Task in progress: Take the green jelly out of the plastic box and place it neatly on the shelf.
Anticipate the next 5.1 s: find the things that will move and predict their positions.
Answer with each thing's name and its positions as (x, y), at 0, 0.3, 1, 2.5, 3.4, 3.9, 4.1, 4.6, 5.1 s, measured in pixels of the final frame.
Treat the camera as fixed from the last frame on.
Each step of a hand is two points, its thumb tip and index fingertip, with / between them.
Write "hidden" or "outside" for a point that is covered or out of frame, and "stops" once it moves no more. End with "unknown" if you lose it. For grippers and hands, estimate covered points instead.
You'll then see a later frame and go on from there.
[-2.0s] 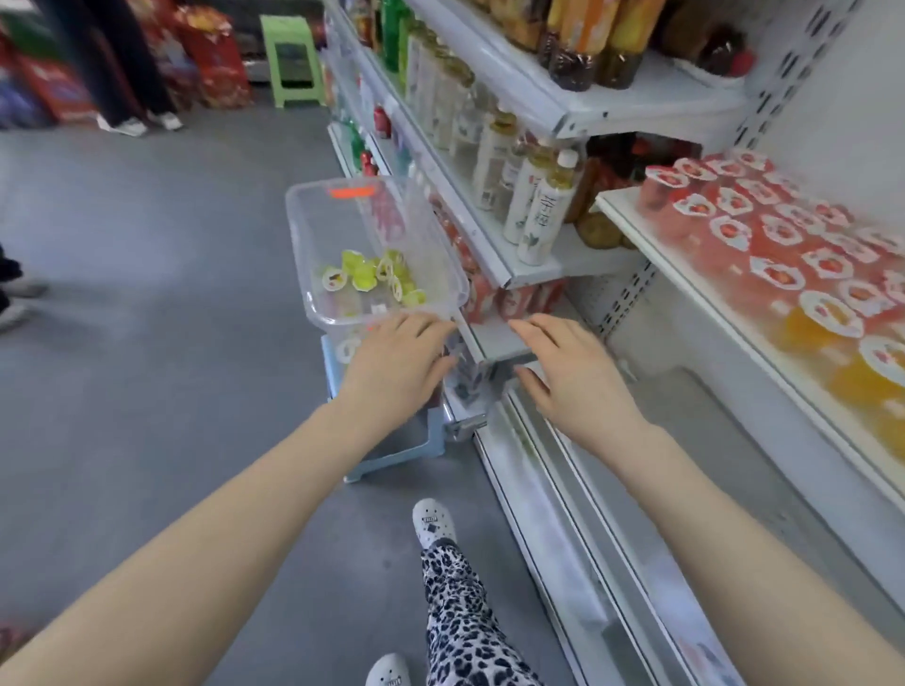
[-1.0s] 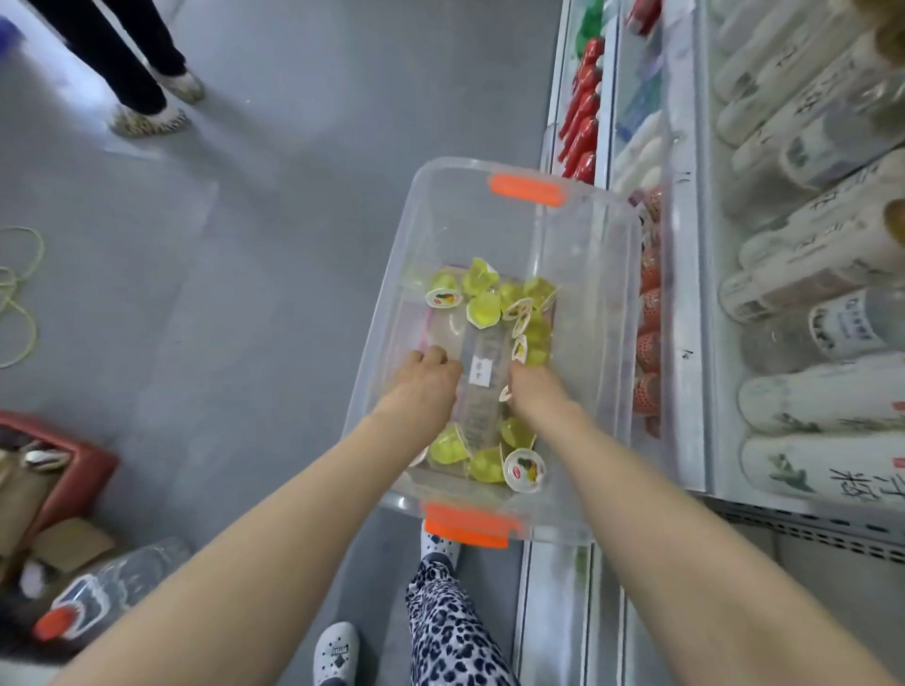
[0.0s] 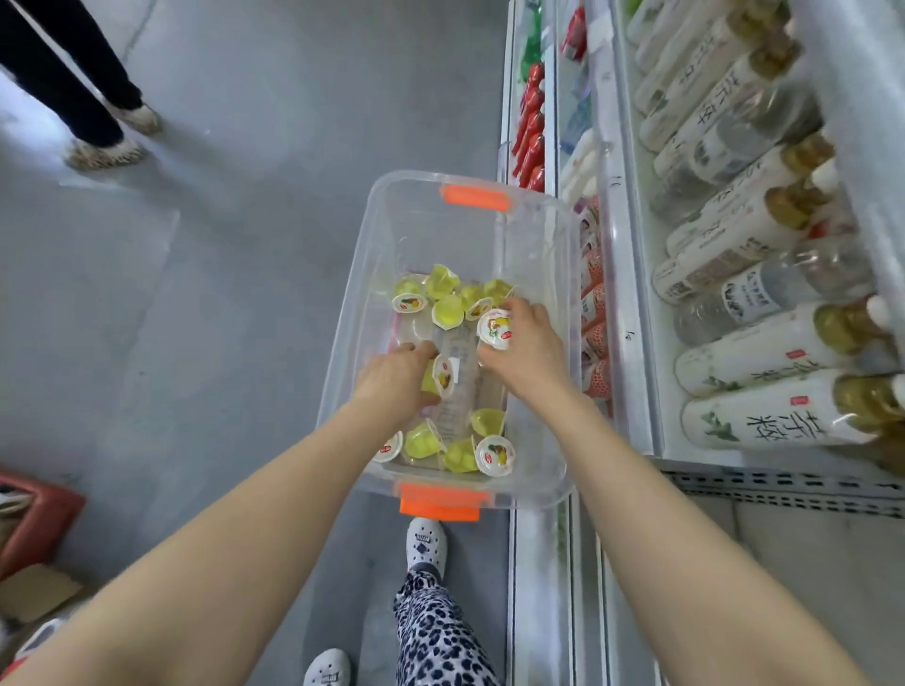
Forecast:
green jelly cup: (495, 330) (529, 352) outside hidden hidden hidden hidden hidden hidden
green jelly cup: (440, 375) (438, 390) outside hidden hidden hidden hidden hidden hidden
left hand: (437, 395)/(431, 350) (457, 415)/(430, 372) outside unknown
right hand: (482, 349)/(499, 307) (501, 381)/(538, 330) outside unknown

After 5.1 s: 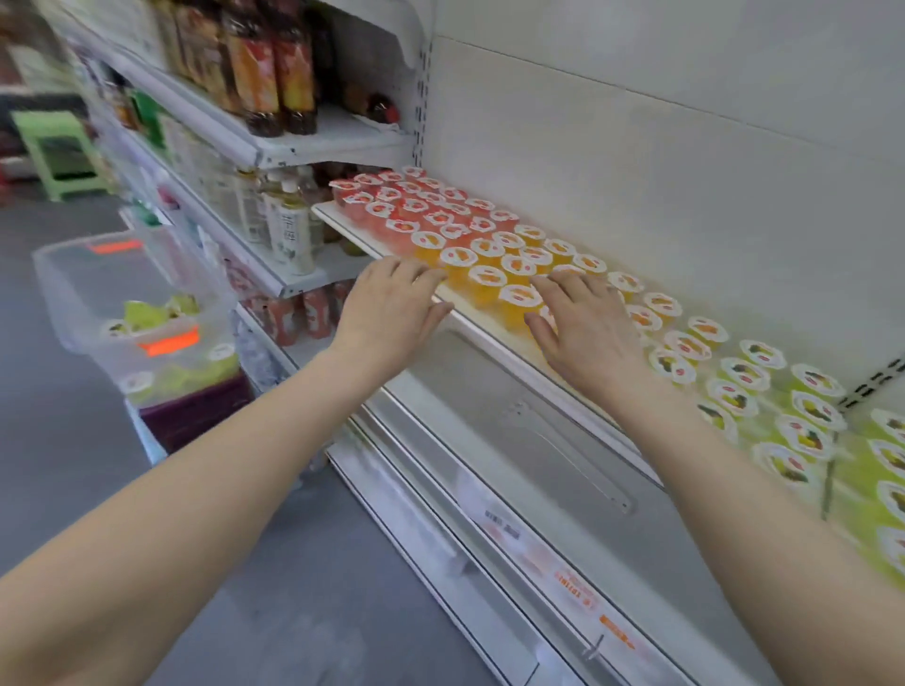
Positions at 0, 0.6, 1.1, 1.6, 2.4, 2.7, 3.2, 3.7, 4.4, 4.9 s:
green jelly cup: hidden hidden (147, 278) (185, 318) (186, 327) (180, 292) (205, 245) (303, 272) (633, 527) outside
green jelly cup: hidden hidden (149, 319) (149, 319) (153, 323) (155, 325) (172, 261) (269, 258) (545, 406) (815, 402)
left hand: (445, 304)/(432, 281) (147, 302)/(143, 289) (98, 310)/(95, 297) (125, 307)/(117, 296) (131, 328)/(143, 312) (141, 315)/(144, 312) (166, 256)/(182, 263) (261, 267)/(280, 264) (540, 446)/(565, 419) (826, 442)/(812, 406)
right hand: (532, 314)/(539, 287) (251, 301)/(255, 271) (179, 291)/(173, 276) (193, 319)/(187, 315) (183, 333)/(196, 317) (174, 302)/(190, 287) (199, 257)/(220, 240) (300, 286)/(326, 274) (609, 520)/(681, 515) outside

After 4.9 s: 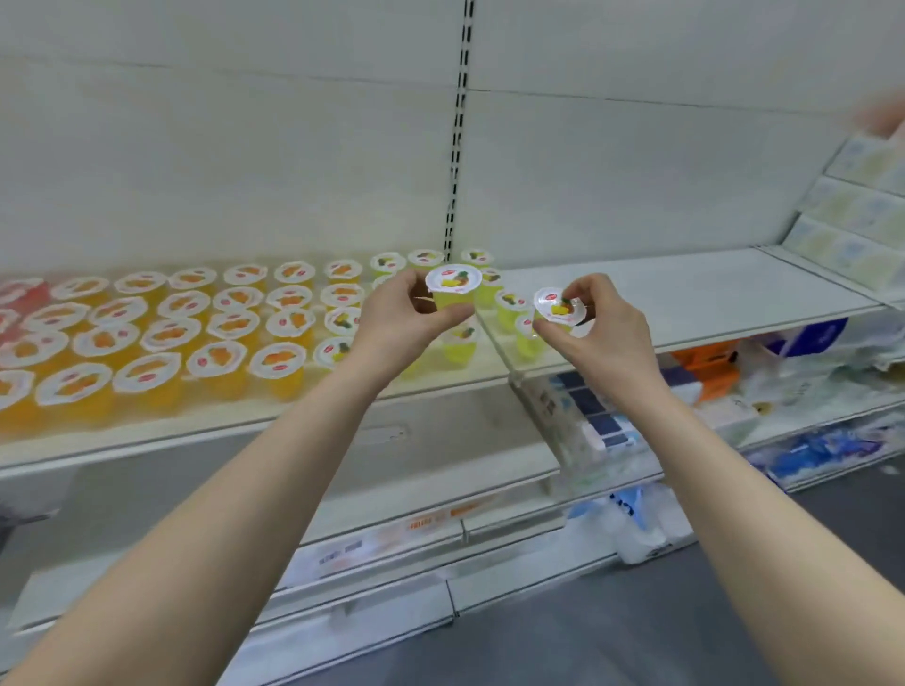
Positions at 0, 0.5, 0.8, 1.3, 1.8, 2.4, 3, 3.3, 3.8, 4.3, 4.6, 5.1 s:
green jelly cup: (559, 308) (543, 262) (517, 265) (511, 258) stops
green jelly cup: (452, 286) (460, 238) (468, 235) (489, 232) (535, 272) (541, 275) (534, 288) stops
left hand: (475, 305)/(449, 285) (475, 252)/(452, 238) (484, 248)/(457, 237) (501, 247)/(481, 223) (548, 286)/(512, 267) (551, 272)/(508, 256) (405, 271)/(375, 249) (198, 373)/(144, 348) outside unknown
right hand: (537, 324)/(567, 303) (532, 271)/(543, 256) (513, 274)/(518, 259) (516, 271)/(512, 247) (559, 240)/(558, 208) (558, 239)/(551, 210) (459, 252)/(440, 217) (296, 319)/(267, 277) outside outside outside outside

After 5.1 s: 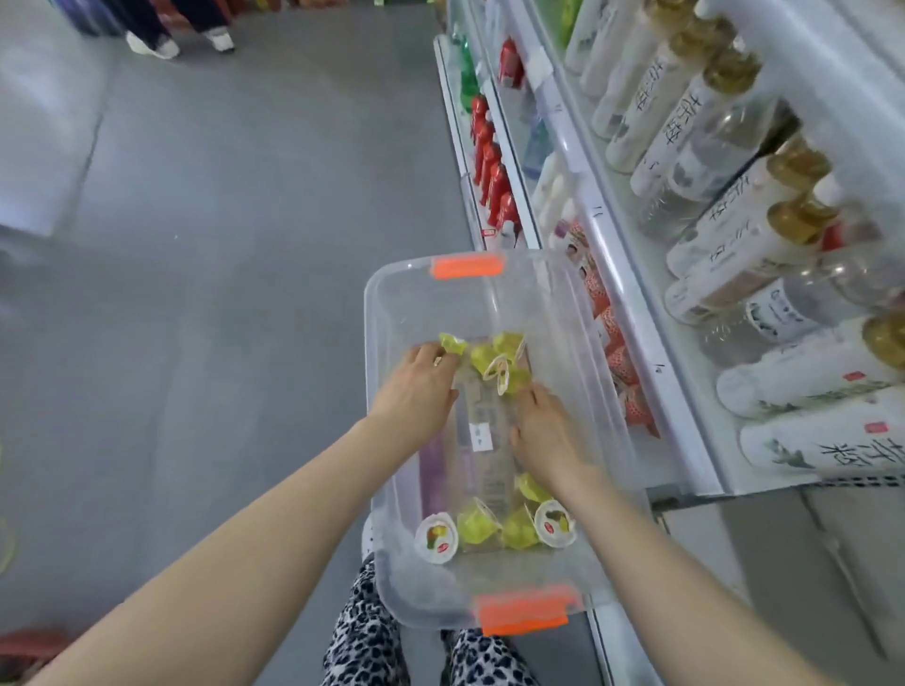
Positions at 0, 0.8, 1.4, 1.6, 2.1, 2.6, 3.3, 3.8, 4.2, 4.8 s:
green jelly cup: (513, 379) (500, 411) (539, 345) (547, 355) (637, 516) outside hidden hidden hidden hidden
green jelly cup: (452, 345) (461, 359) (469, 371) (467, 394) (499, 558) outside hidden hidden hidden hidden
left hand: (452, 387)/(454, 354) (453, 371)/(465, 362) (475, 394)/(458, 354) (483, 423)/(461, 387) (521, 616)/(503, 551) outside unknown
right hand: (520, 425)/(518, 386) (508, 418)/(518, 388) (535, 372)/(552, 328) (547, 385)/(559, 333) (624, 572)/(651, 496) outside unknown

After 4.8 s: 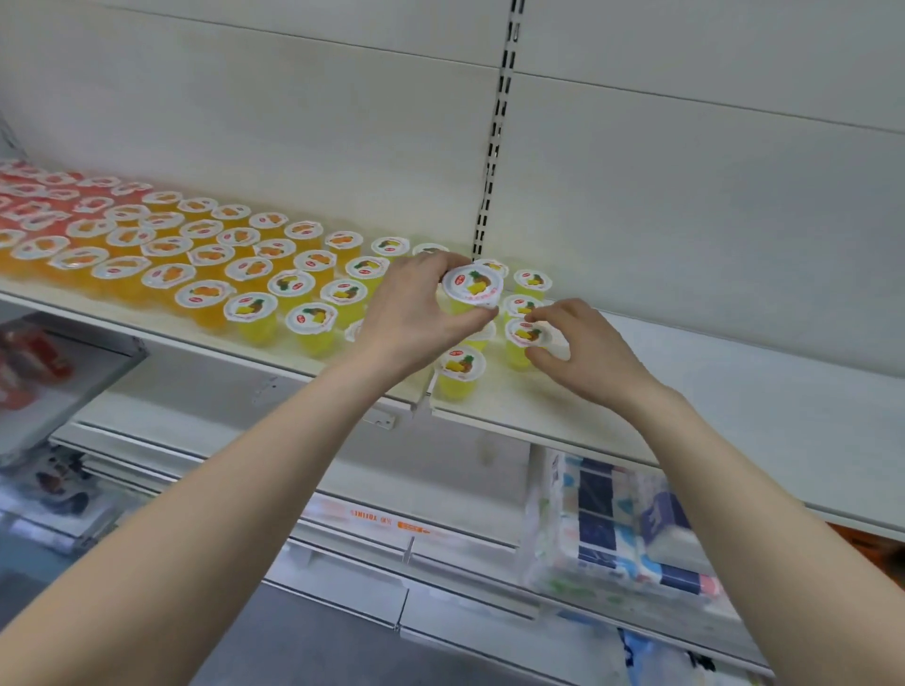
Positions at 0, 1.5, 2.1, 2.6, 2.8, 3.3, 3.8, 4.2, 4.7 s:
green jelly cup: (471, 289) (518, 379) stops
left hand: (495, 307)/(472, 267) (340, 297)/(326, 278) outside outside outside outside outside outside outside
right hand: (531, 350)/(528, 323) (433, 268)/(433, 238) outside/(9, 297) outside outside outside outside outside outside

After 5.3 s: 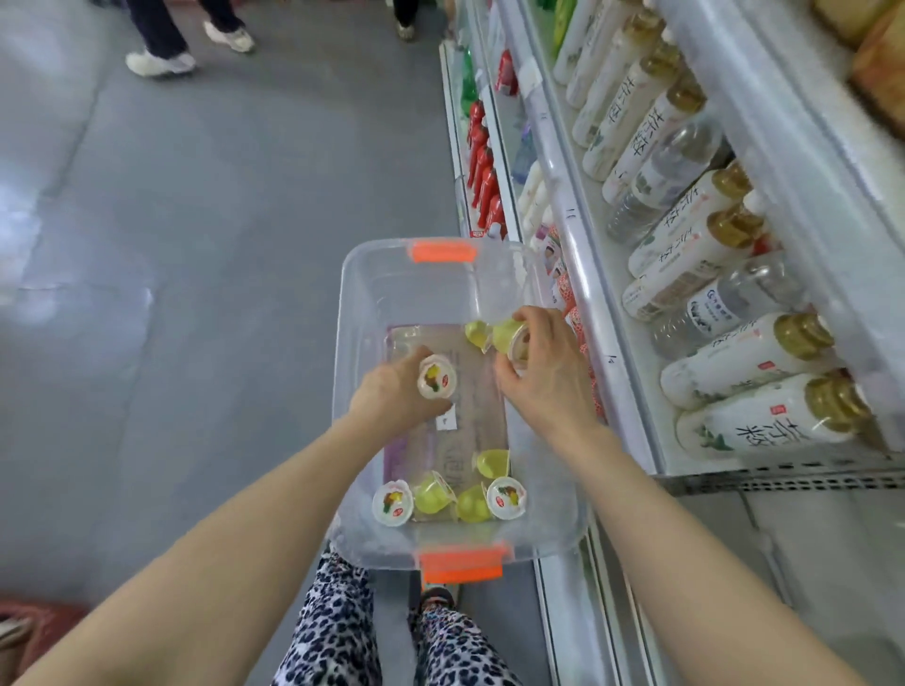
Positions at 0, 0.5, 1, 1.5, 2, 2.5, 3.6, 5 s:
green jelly cup: (511, 339) (540, 447) outside hidden hidden hidden hidden hidden
green jelly cup: (436, 378) (446, 471) outside hidden hidden hidden hidden hidden
left hand: (450, 400)/(431, 364) (482, 520)/(447, 475) outside unknown
right hand: (501, 354)/(517, 321) (523, 477)/(549, 430) outside unknown

